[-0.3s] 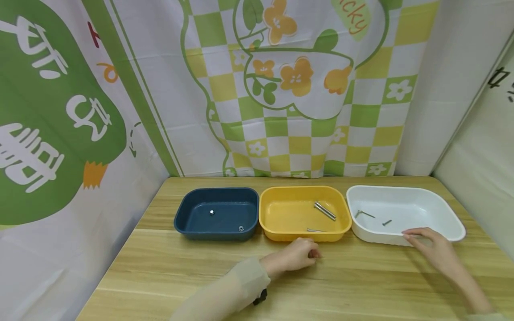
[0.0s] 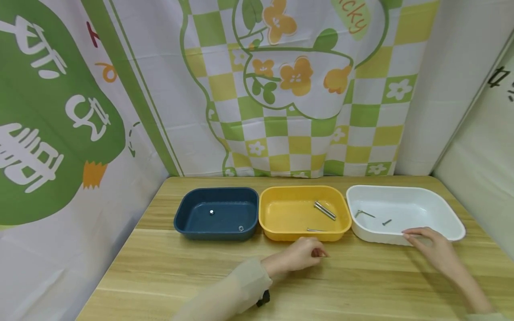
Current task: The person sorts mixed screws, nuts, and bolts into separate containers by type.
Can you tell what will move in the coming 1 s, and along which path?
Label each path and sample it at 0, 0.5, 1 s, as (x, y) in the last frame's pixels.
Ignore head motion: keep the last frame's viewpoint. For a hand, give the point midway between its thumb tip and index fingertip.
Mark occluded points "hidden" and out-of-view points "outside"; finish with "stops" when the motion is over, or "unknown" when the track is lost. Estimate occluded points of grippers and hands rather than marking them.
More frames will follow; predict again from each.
small metal screw: (323, 258) (331, 255) (343, 249)
left hand: (326, 255) (335, 253) (347, 246)

